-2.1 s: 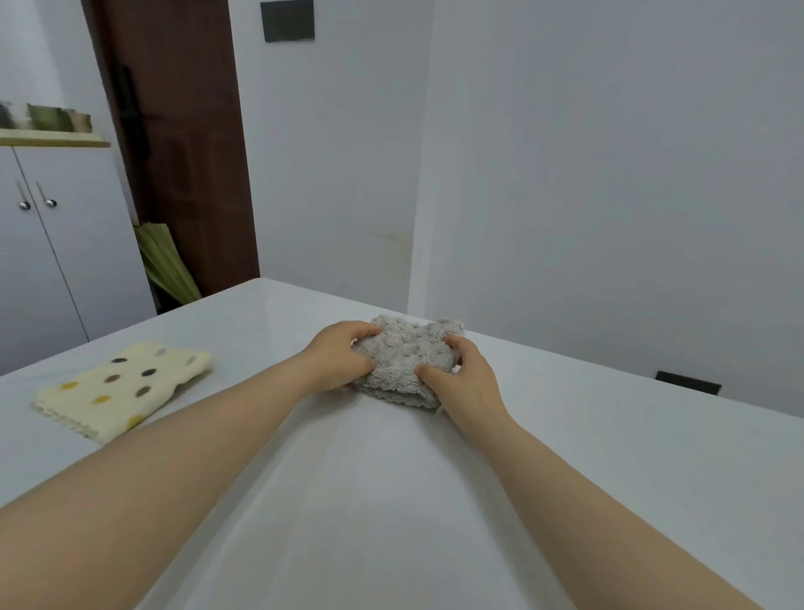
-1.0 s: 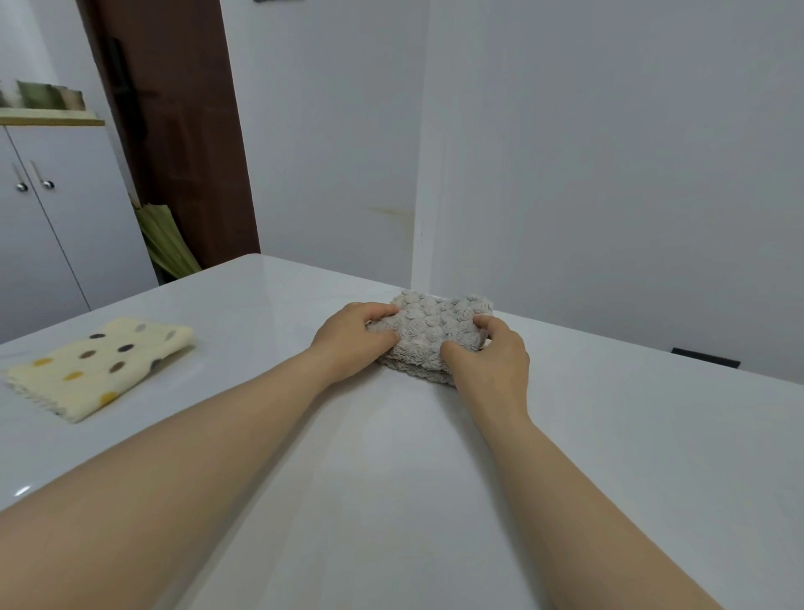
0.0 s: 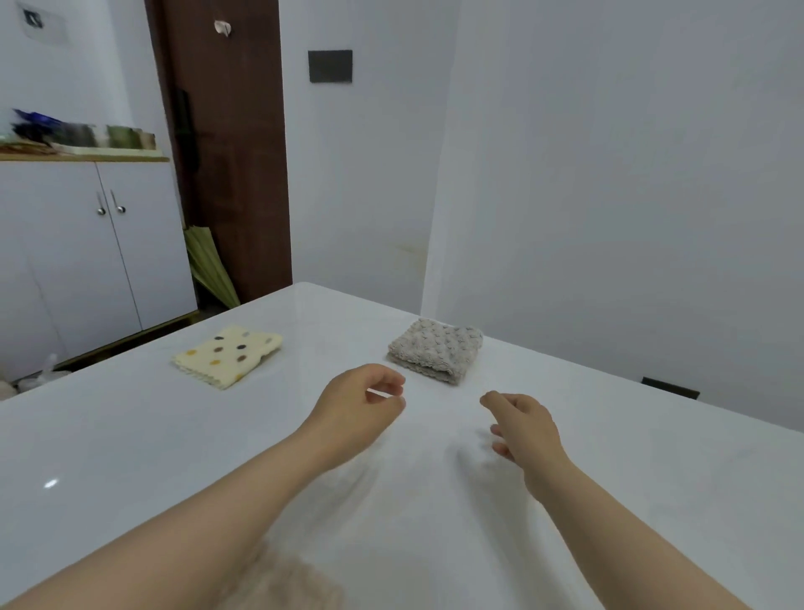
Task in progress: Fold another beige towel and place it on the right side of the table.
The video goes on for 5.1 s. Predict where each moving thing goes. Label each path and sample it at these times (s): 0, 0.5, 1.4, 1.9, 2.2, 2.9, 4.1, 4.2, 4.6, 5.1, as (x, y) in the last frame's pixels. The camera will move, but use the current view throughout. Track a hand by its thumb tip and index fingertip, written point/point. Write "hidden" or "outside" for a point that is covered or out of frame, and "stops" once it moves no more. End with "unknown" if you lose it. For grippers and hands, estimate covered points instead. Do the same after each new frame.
beige textured towel: hidden outside outside outside outside outside (597, 545) (589, 586) outside outside
left hand: (399, 392)/(407, 378) outside unknown
right hand: (485, 396)/(488, 401) outside unknown

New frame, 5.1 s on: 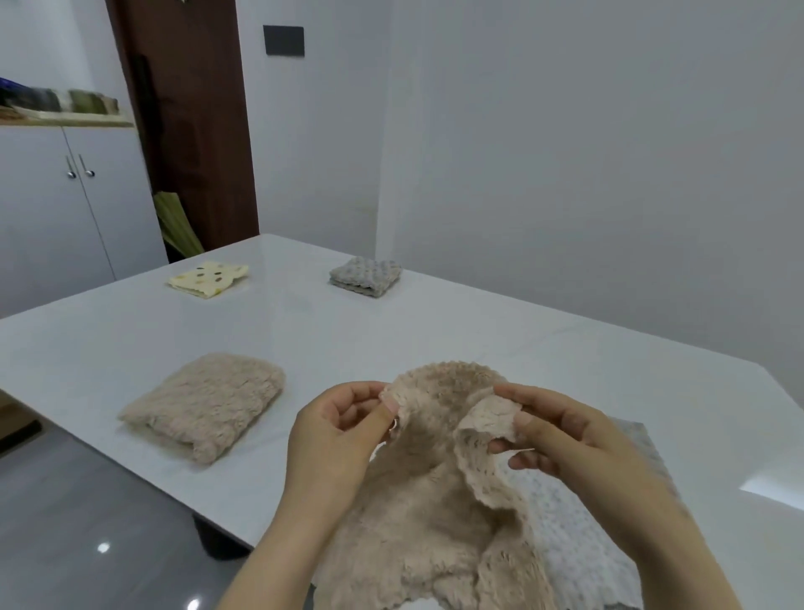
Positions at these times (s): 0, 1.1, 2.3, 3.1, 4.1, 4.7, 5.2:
beige textured towel: (433, 491) (428, 521) (423, 529) (406, 505) (383, 384) (375, 443) (417, 466)
left hand: (392, 396)/(396, 392) (416, 429)/(422, 428) (416, 445)/(427, 433) (366, 389)/(376, 397) (280, 216)/(301, 233) (340, 267)/(352, 281) (442, 336)/(447, 347)
right hand: (516, 415)/(492, 391) (439, 438)/(440, 444) (419, 448)/(423, 449) (461, 423)/(470, 433) (475, 263)/(476, 258) (480, 349)/(490, 350) (467, 375)/(463, 329)

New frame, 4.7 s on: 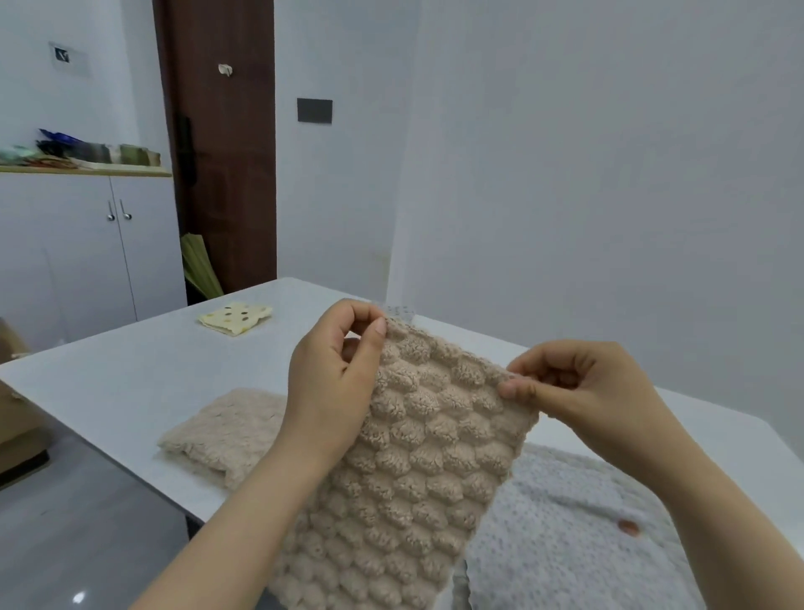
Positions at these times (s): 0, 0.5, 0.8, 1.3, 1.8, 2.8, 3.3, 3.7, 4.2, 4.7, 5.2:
beige textured towel: (408, 465) (440, 490) (466, 509) (477, 529) (489, 531) (494, 524) (483, 518) (471, 499) (450, 532) (447, 522) (453, 523)
left hand: (381, 318)/(390, 329) (461, 377)/(466, 387) (475, 402)/(477, 402) (472, 470)/(462, 466) (460, 514)/(442, 529) (395, 542)/(390, 566) (365, 533)/(368, 537) (344, 488)/(348, 485) (327, 463)/(334, 477) (346, 455)/(339, 473) (403, 462)/(406, 472)
right hand: (495, 389)/(503, 391) (483, 411)/(479, 372) (490, 408)/(485, 417) (513, 416)/(512, 430) (537, 416)/(530, 425) (574, 388)/(566, 397) (578, 393)/(572, 403) (582, 401)/(577, 412) (568, 443)/(569, 464) (555, 451)/(554, 470) (503, 470)/(505, 486)

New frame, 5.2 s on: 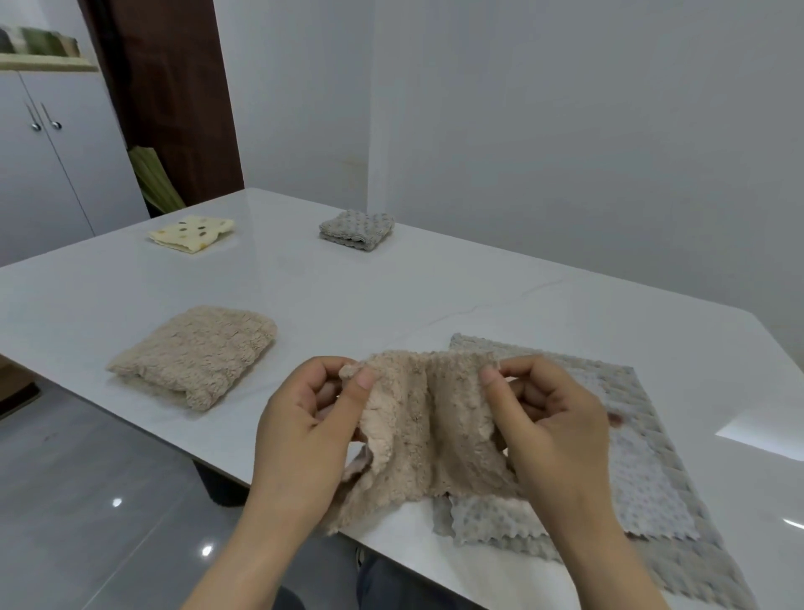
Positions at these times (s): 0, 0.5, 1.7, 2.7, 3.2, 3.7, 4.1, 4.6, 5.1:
beige textured towel: (427, 430) (420, 444) (403, 463) (387, 460) (355, 443) (354, 440) (368, 441) (368, 435) (398, 442)
left hand: (370, 370)/(374, 381) (400, 392)/(400, 379) (368, 398)/(376, 402) (354, 395)/(359, 404) (314, 375)/(322, 382) (297, 366)/(309, 372) (295, 356)/(304, 362) (295, 371)/(305, 376) (373, 417)/(366, 390)
right hand: (484, 372)/(486, 389) (434, 394)/(444, 402) (396, 402)/(421, 408) (405, 403)/(421, 385) (426, 427)/(431, 401) (419, 415)/(440, 413) (422, 380)/(439, 351) (409, 401)/(404, 387) (436, 405)/(430, 397)

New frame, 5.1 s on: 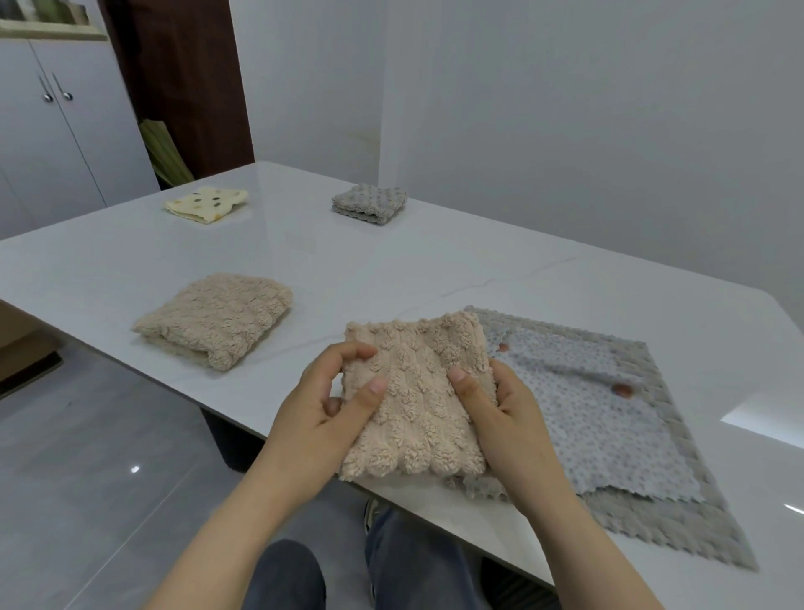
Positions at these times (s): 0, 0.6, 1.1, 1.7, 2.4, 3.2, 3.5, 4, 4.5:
beige textured towel: (415, 399) (487, 435) (497, 455) (457, 401) (416, 352) (510, 394) (586, 440) (682, 500) (657, 493)
speckled patterned cloth: (575, 418) (575, 418) (576, 412) (546, 377) (502, 332) (525, 330) stops
gray textured towel: (653, 516) (653, 516) (678, 452) (652, 443) (592, 387) stops
left hand: (392, 372)/(384, 348) (455, 433)/(443, 374) (472, 451)/(455, 371) (438, 403)/(420, 335) (401, 361)/(390, 306) (507, 405)/(483, 334) (566, 438)/(562, 367) (639, 480)/(626, 419) (607, 467)/(588, 418)
right hand: (451, 365)/(445, 359) (523, 408)/(518, 414) (546, 462)/(571, 405) (506, 406)/(535, 365) (468, 337)/(494, 313) (546, 399)/(531, 392) (616, 433)/(575, 436) (718, 484)/(720, 470) (688, 478)/(707, 452)

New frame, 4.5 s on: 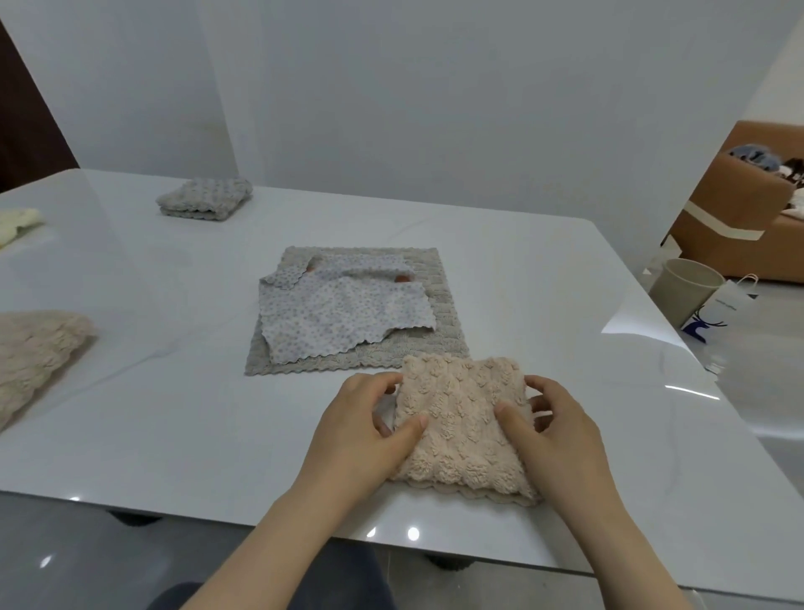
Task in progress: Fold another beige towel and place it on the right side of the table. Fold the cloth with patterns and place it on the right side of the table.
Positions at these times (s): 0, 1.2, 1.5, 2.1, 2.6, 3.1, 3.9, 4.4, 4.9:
beige textured towel: (462, 425) (434, 418) stops
speckled patterned cloth: (342, 307) (330, 295) (332, 295) (329, 280) (292, 257) (249, 272) (189, 279) (245, 372) (191, 393)
left hand: (427, 414)/(411, 372) (286, 352)/(289, 332) (296, 354)/(299, 333) (270, 313)/(276, 317) (178, 218)/(183, 231) (12, 139)/outside outside (119, 250)/(128, 302) (152, 252)/(218, 271)
right hand: (500, 402)/(518, 373) (347, 341)/(332, 324) (344, 342)/(330, 326) (377, 299)/(376, 307) (370, 197)/(365, 212) (337, 100)/(356, 148) (306, 168)/(295, 177) (218, 219)/(197, 226) (159, 228)/(145, 242)

